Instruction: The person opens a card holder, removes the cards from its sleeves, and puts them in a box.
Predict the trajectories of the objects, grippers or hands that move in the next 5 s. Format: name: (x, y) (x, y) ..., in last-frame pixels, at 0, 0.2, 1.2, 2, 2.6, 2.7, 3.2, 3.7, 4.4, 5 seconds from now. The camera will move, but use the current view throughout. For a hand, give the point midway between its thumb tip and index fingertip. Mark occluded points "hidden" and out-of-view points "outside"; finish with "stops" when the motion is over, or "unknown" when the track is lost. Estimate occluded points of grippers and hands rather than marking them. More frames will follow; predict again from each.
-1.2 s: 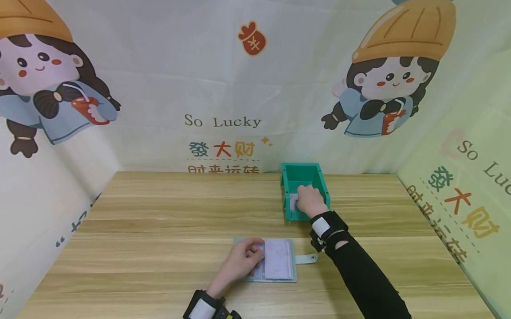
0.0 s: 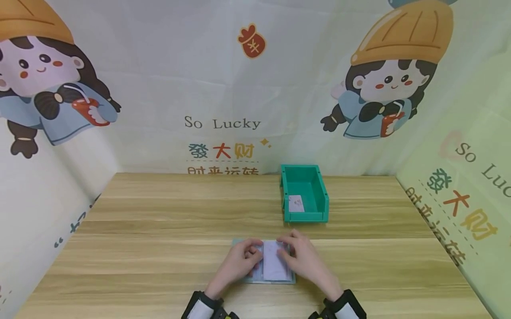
left hand: (257, 243) (257, 243) (257, 243) (255, 239) (257, 238) (255, 239) (241, 245) (243, 241) (253, 245) (256, 245)
right hand: (270, 240) (269, 241) (269, 241) (272, 248) (260, 251) (260, 252) (269, 247) stops

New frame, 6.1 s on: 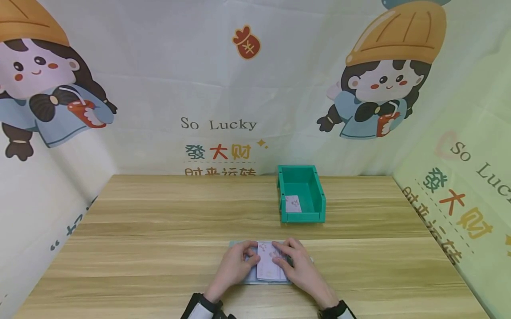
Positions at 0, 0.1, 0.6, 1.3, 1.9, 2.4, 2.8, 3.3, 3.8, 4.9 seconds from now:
pink printed card: (270, 261) (270, 261) (269, 260) (268, 259) (267, 259) (262, 259) (253, 258) (243, 254) (252, 245) (272, 253)
left hand: (254, 245) (253, 245) (252, 245) (252, 244) (251, 244) (246, 244) (238, 241) (229, 237) (236, 230) (253, 246)

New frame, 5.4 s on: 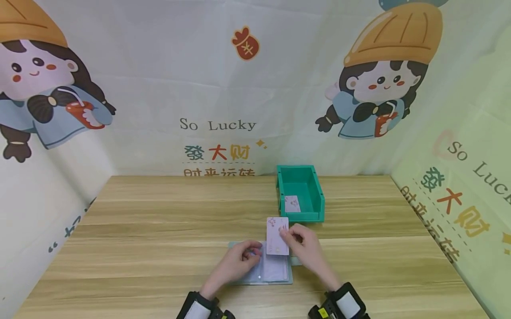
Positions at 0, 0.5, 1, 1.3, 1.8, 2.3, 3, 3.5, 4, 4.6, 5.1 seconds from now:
pink printed card: (278, 236) (291, 205) (295, 188) (296, 188) (294, 192) (292, 197) (292, 201) stops
right hand: (276, 231) (288, 204) (290, 188) (292, 187) (289, 189) (287, 192) (286, 198) (287, 198) (286, 196) (281, 207) (269, 238)

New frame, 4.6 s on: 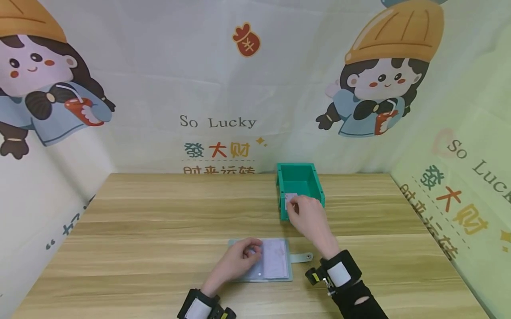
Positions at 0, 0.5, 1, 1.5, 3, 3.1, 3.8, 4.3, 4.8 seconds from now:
left hand: (255, 244) (256, 244) (256, 244) (256, 244) (247, 240) (244, 241) (231, 237) (250, 248) (252, 248)
right hand: (281, 205) (269, 236) (267, 240) (269, 239) (263, 244) stops

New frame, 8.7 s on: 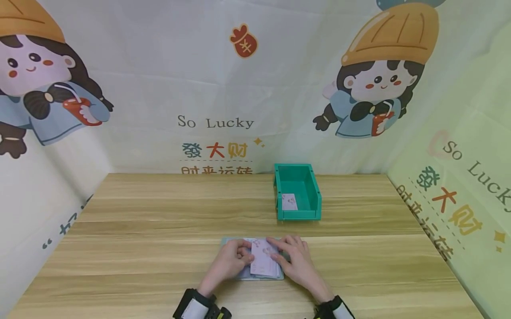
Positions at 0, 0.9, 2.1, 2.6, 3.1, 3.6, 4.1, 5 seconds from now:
pink printed card: (263, 257) (256, 256) (256, 251) (263, 254) (267, 255) (278, 243) (288, 220) (296, 191)
right hand: (262, 242) (263, 241) (264, 243) (264, 249) (266, 250) (276, 240) (285, 220) (291, 191)

